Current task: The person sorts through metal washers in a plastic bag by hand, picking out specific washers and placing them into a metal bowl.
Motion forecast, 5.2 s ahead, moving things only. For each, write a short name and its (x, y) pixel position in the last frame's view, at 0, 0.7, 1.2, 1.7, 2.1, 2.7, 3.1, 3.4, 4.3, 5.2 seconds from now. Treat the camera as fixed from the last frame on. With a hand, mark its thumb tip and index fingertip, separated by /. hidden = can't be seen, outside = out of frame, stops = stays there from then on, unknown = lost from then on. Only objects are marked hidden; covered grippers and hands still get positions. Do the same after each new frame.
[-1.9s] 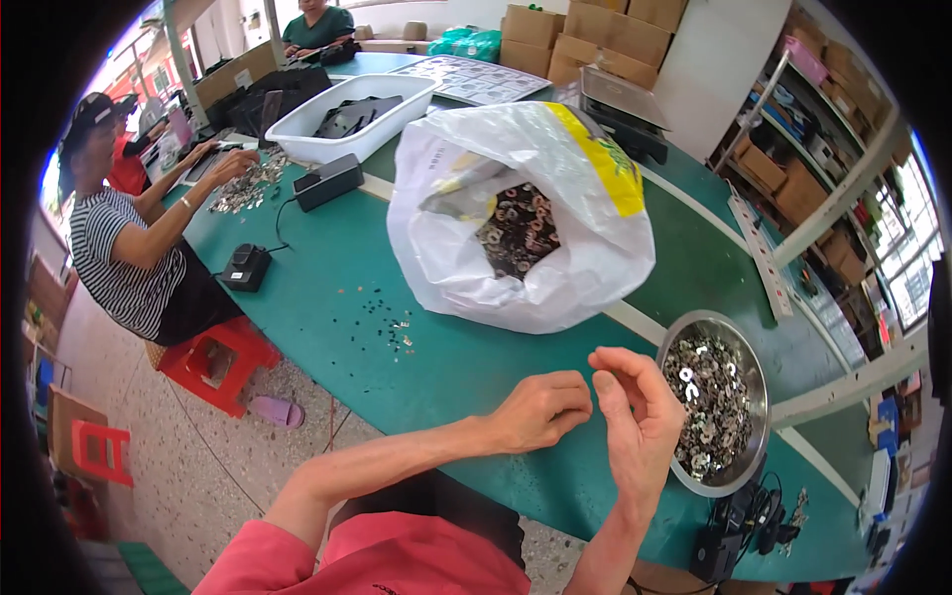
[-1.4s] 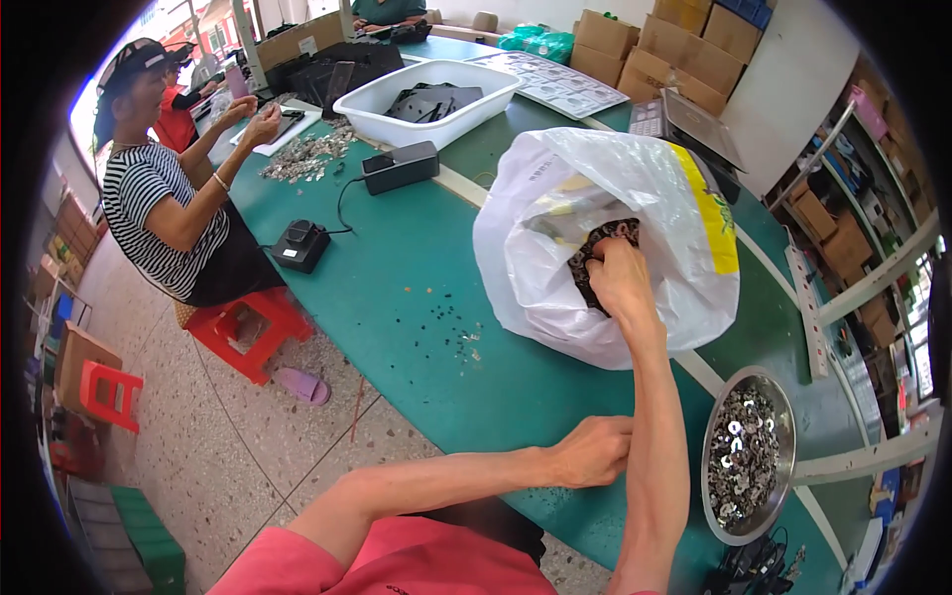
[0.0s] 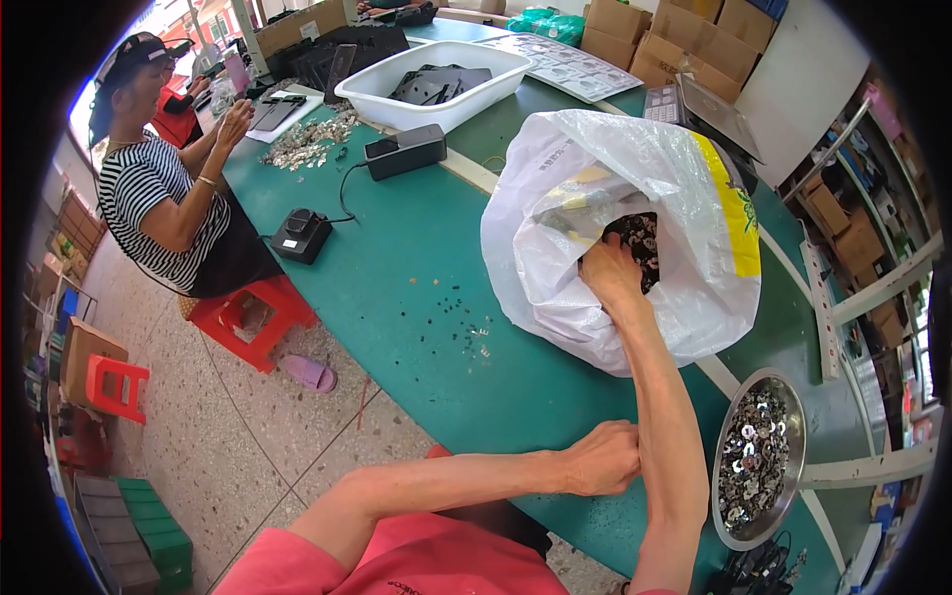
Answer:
large handful of metal washers: hidden hidden hidden (625, 255) (634, 256) (661, 349) (668, 437) (648, 431) (619, 447) (609, 460)
left hand: (632, 469)/(645, 458) (634, 468)/(645, 458) (639, 471)/(647, 461) (641, 465)/(641, 460) (641, 460)/(637, 458) (639, 446)/(645, 435) (627, 386)/(642, 370) (632, 375)/(645, 366) (644, 398)/(650, 392) (641, 401)/(650, 395)
right hand: (584, 259)/(598, 240) (581, 257)/(591, 246) (600, 232)/(608, 225) (630, 212)/(626, 218) (636, 219)/(624, 220) (660, 299)/(635, 291) (671, 406)/(656, 396) (644, 412)/(640, 406) (609, 433)/(626, 415) (624, 433)/(629, 432)

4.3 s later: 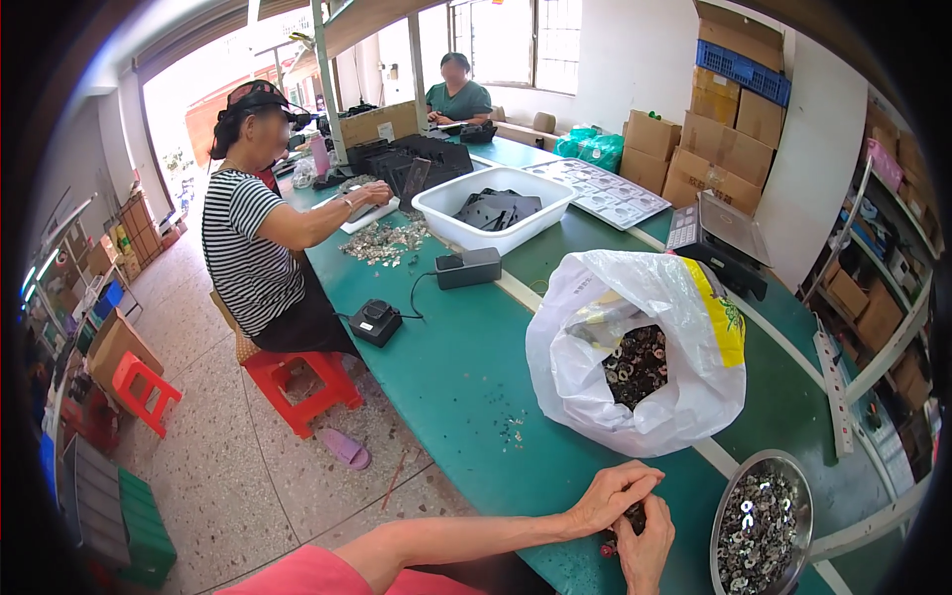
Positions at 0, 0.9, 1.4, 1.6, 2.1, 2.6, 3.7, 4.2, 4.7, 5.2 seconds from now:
left hand: (652, 481)/(659, 478) (649, 483)/(658, 480) (656, 497)/(666, 487) (657, 507)/(669, 492) (650, 476)/(661, 469) (642, 465)/(650, 462) (644, 471)/(654, 470) (637, 461)/(647, 460) stops
right hand: (619, 512)/(636, 497) (633, 511)/(637, 510) (634, 534)/(662, 513) (618, 533)/(651, 508) (656, 525)/(654, 517) (630, 526)/(641, 514) (639, 524)/(652, 513) (617, 559)/(637, 543) (629, 551)/(637, 547) (610, 550)/(625, 540)

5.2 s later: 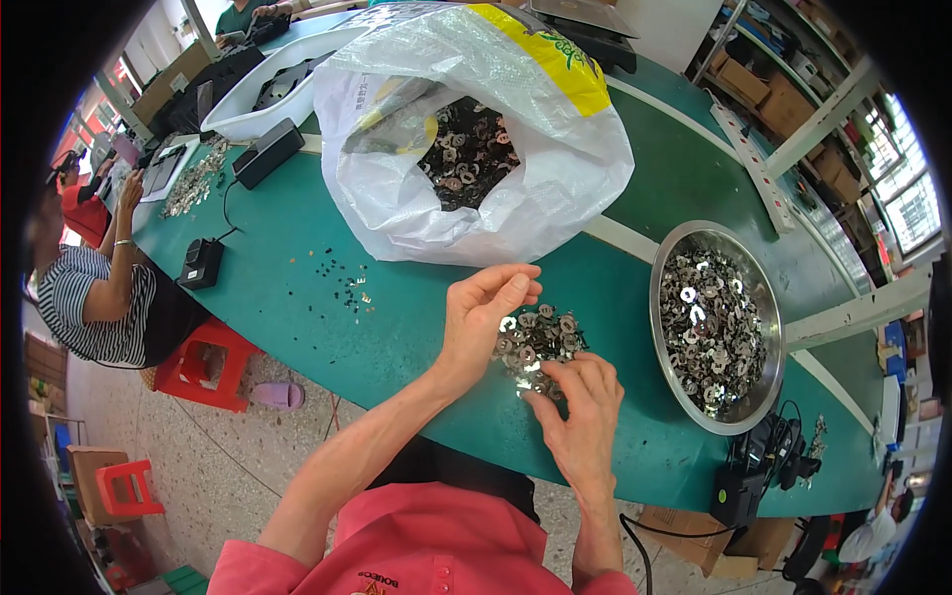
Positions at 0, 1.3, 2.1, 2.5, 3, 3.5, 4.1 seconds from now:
large handful of metal washers: (537, 347) (555, 358) stops
small bunch of metal washers: hidden hidden (564, 351) (567, 352) (581, 352) (588, 383) hidden
left hand: (522, 279)/(536, 272) (542, 320)/(559, 298) (552, 350)/(563, 341) (552, 348)/(561, 337) (550, 343)/(558, 334) (568, 368)/(579, 357) (542, 400)/(552, 395)
right hand: (537, 393)/(549, 375) (566, 367)/(571, 357) (572, 362)/(577, 347) (576, 362)/(577, 344) (593, 357)/(585, 340) (615, 347)/(587, 344) (615, 343)/(591, 343)

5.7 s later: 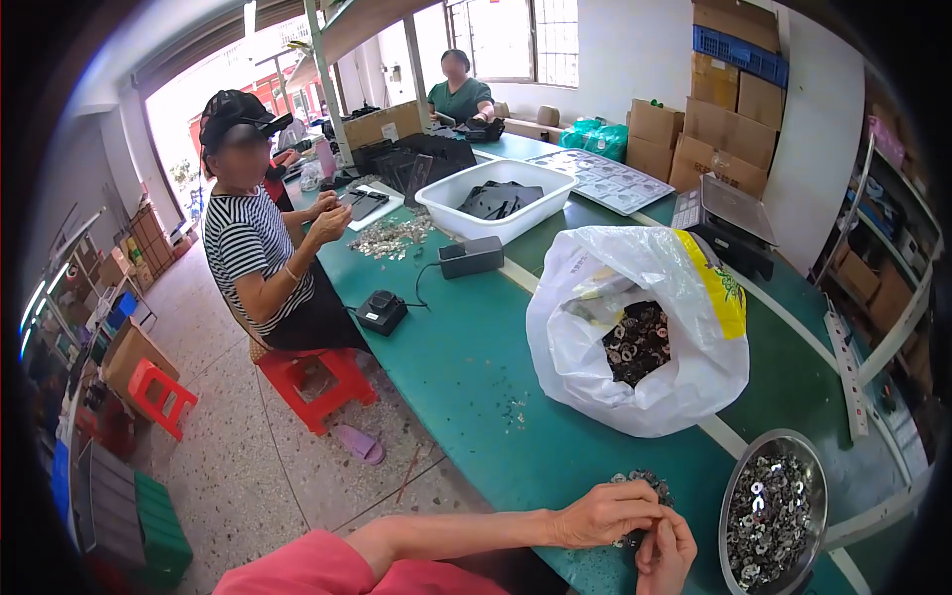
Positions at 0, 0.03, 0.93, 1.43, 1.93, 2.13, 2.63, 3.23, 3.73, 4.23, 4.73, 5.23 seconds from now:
left hand: (649, 524)/(660, 509) (649, 523)/(659, 508) (649, 537)/(657, 528) (640, 518)/(645, 511) (641, 529)/(645, 521) (641, 530)/(645, 522) (640, 534)/(643, 529) (639, 537)/(642, 532) unknown
right hand: (668, 519)/(659, 505) (668, 519)/(659, 505) (671, 518)/(657, 516) (680, 520)/(668, 521) stops

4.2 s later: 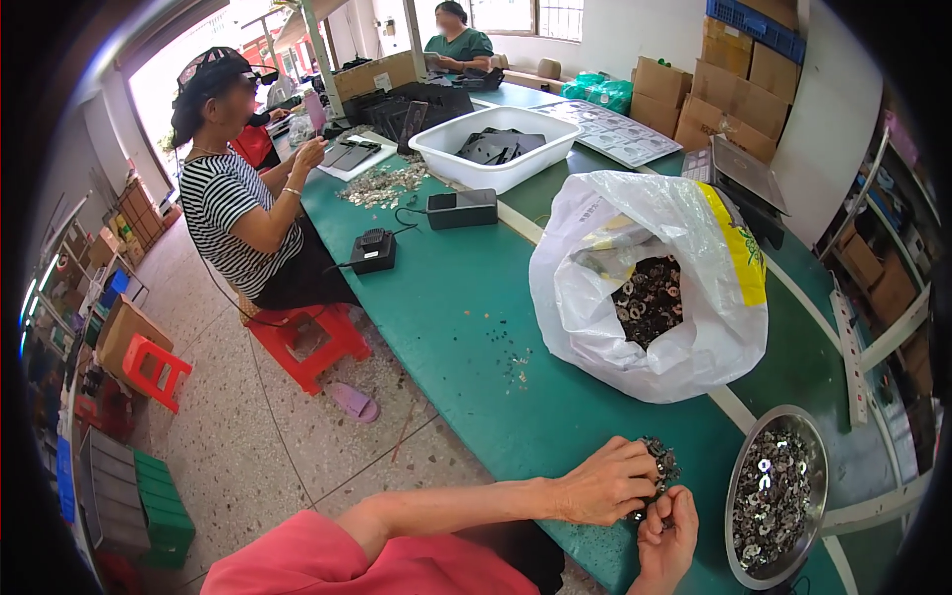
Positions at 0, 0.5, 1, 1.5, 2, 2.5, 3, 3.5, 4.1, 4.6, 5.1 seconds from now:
small bunch of metal washers: (666, 522) (667, 521) (665, 521) (650, 517) (643, 521) (658, 515) (657, 513) (646, 513) stops
left hand: (642, 503)/(648, 496) (622, 500)/(629, 500) (613, 492)/(620, 493) (634, 483)/(646, 478) (651, 499)/(662, 489) (604, 479)/(614, 476) (617, 479)/(620, 475) (651, 497)/(656, 488) (652, 492)/(668, 483) stops
right hand: (689, 493)/(675, 493) (688, 491)/(674, 493) (687, 491)/(674, 491) (665, 492)/(655, 481) (661, 493)/(651, 483) (672, 492)/(666, 487) (672, 491)/(662, 483) (662, 492)/(654, 483) (669, 493)/(660, 483) (663, 497)/(659, 488) (660, 498)/(657, 488)

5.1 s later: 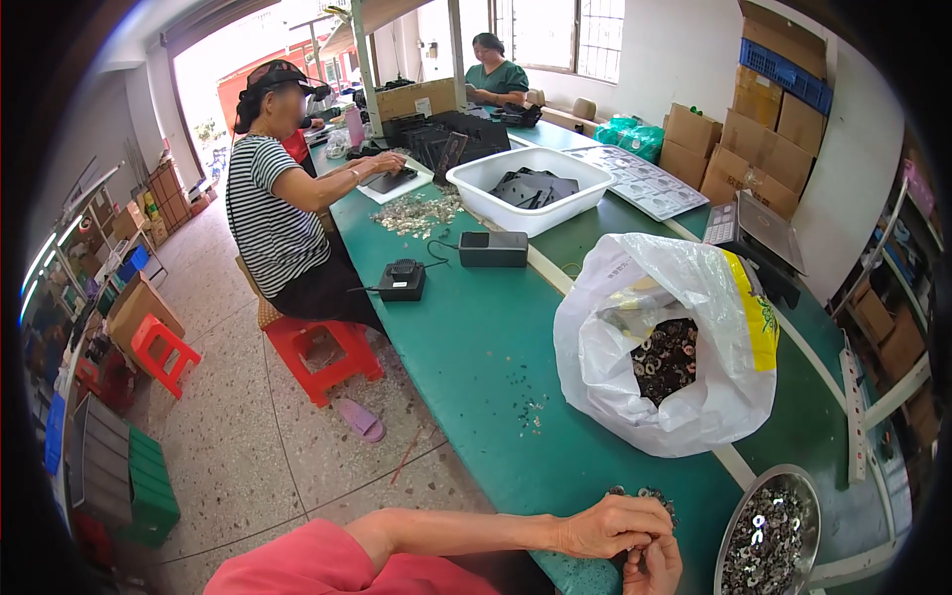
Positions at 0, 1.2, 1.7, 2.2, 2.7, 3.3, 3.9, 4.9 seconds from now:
single silver washer: hidden hidden hidden (604, 500) (605, 500) (637, 536) stops
left hand: (652, 540)/(667, 534) (644, 524)/(655, 516) (652, 546)/(669, 541) (605, 493)/(617, 485) (606, 488)/(615, 485) (641, 522)/(650, 521) stops
right hand: (656, 547)/(654, 537) (669, 540)/(659, 542) (677, 541)/(659, 528) (683, 544)/(668, 538) (678, 543)/(663, 538) (642, 543)/(645, 528) stops

